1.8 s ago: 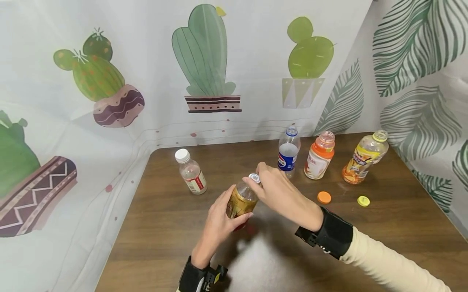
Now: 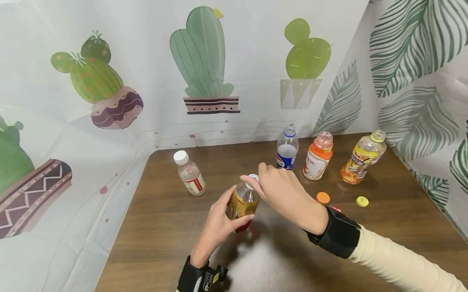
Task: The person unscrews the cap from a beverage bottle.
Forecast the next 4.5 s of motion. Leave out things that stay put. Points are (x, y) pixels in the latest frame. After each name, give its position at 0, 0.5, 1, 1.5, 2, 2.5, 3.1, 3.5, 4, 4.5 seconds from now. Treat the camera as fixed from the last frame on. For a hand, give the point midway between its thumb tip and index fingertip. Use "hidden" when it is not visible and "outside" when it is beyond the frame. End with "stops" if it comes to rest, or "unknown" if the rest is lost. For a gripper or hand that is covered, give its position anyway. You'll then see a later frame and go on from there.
tea bottle with gold and red label: (243, 206) (240, 203) (246, 214) (248, 226) (244, 208) (241, 206) (243, 211) stops
small white cap with printed top: (253, 178) (253, 177) (255, 186) (254, 195) (251, 180) (248, 178) (247, 183) (249, 183) (250, 185) (253, 185)
left hand: (244, 200) (241, 197) (246, 208) (248, 219) (244, 201) (241, 200) (243, 203) stops
right hand: (251, 180) (250, 177) (252, 186) (250, 193) (250, 179) (244, 179) (243, 186) (240, 179) (250, 174) (247, 186)

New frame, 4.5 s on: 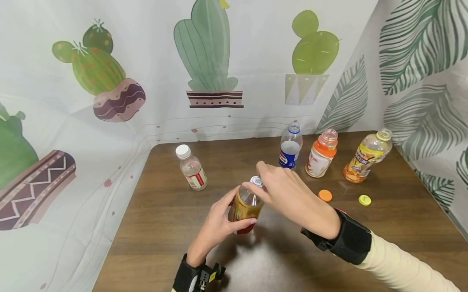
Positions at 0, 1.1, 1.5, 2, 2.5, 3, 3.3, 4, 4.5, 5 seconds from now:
tea bottle with gold and red label: (247, 207) (249, 209) (249, 210) (248, 208) (247, 208) (244, 208) (231, 202) (226, 197) (223, 195) (222, 193)
small white cap with printed top: (257, 182) (254, 181) (254, 182) (255, 181) (253, 180) (252, 169) (254, 168) (250, 193) stops
left hand: (247, 200) (248, 203) (247, 203) (248, 202) (246, 201) (242, 201) (229, 197) (223, 193) (220, 192) (220, 189)
right hand: (250, 183) (246, 187) (243, 182) (250, 182) (248, 180) (244, 171) (246, 169) (246, 192) (246, 182) (230, 178)

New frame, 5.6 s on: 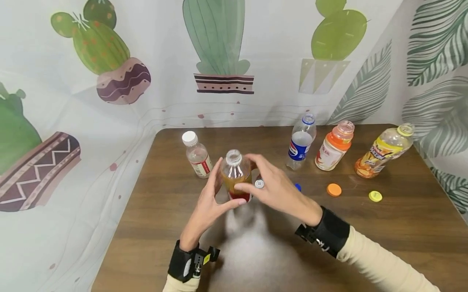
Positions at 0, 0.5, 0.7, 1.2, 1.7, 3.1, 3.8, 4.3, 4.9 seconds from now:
tea bottle with gold and red label: (236, 178) (259, 143) (259, 144) stops
clear bottle with red and white label: (198, 157) (198, 157) (198, 157) (198, 157) (198, 157) (209, 154) (246, 185) (252, 191) (253, 202)
wide plain white cap: (189, 138) (189, 138) (189, 138) (189, 138) (189, 138) (199, 135) (244, 158) (269, 164) (265, 174)
left hand: (228, 179) (223, 179) (223, 180) (220, 181) (213, 180) (198, 175) (245, 186) (254, 190) (256, 202)
right hand: (237, 171) (257, 138) (258, 139) (259, 143) (260, 137) (198, 143) (244, 171) (264, 167) (257, 176)

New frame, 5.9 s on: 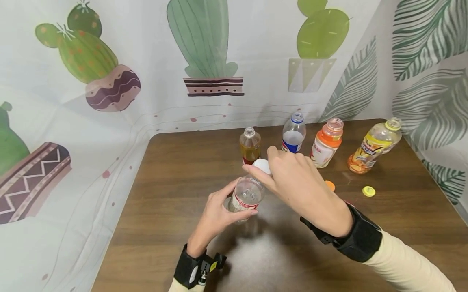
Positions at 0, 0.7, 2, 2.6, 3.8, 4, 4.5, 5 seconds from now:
clear bottle with red and white label: (246, 196) (247, 201) (246, 203) (218, 198) (181, 196) (182, 195) (181, 195) (192, 191)
wide plain white cap: (261, 167) (261, 173) (261, 177) (237, 167) (207, 186) stops
left hand: (248, 195) (249, 200) (249, 202) (219, 199) (183, 196) (183, 196) (184, 195) (193, 190)
right hand: (257, 171) (255, 178) (255, 178) (228, 167) (204, 185) (204, 186) (206, 186) (211, 166)

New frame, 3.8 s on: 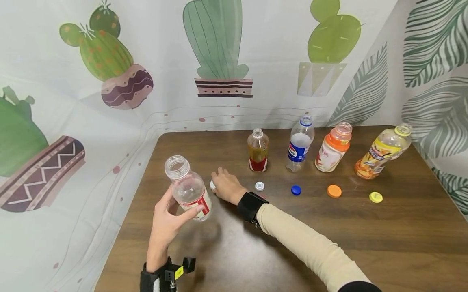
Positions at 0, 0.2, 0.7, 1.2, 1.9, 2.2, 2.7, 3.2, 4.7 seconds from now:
clear bottle with red and white label: (190, 193) (190, 192) (190, 192) (201, 189) (222, 183) (224, 186) (222, 186) (224, 158) (209, 151)
left hand: (192, 193) (192, 193) (193, 192) (202, 188) (222, 185) (226, 188) (224, 188) (208, 181) (204, 187)
right hand: (211, 184) (211, 185) (213, 185) (219, 165) (216, 170) (215, 175) (213, 176) (214, 144) (204, 140)

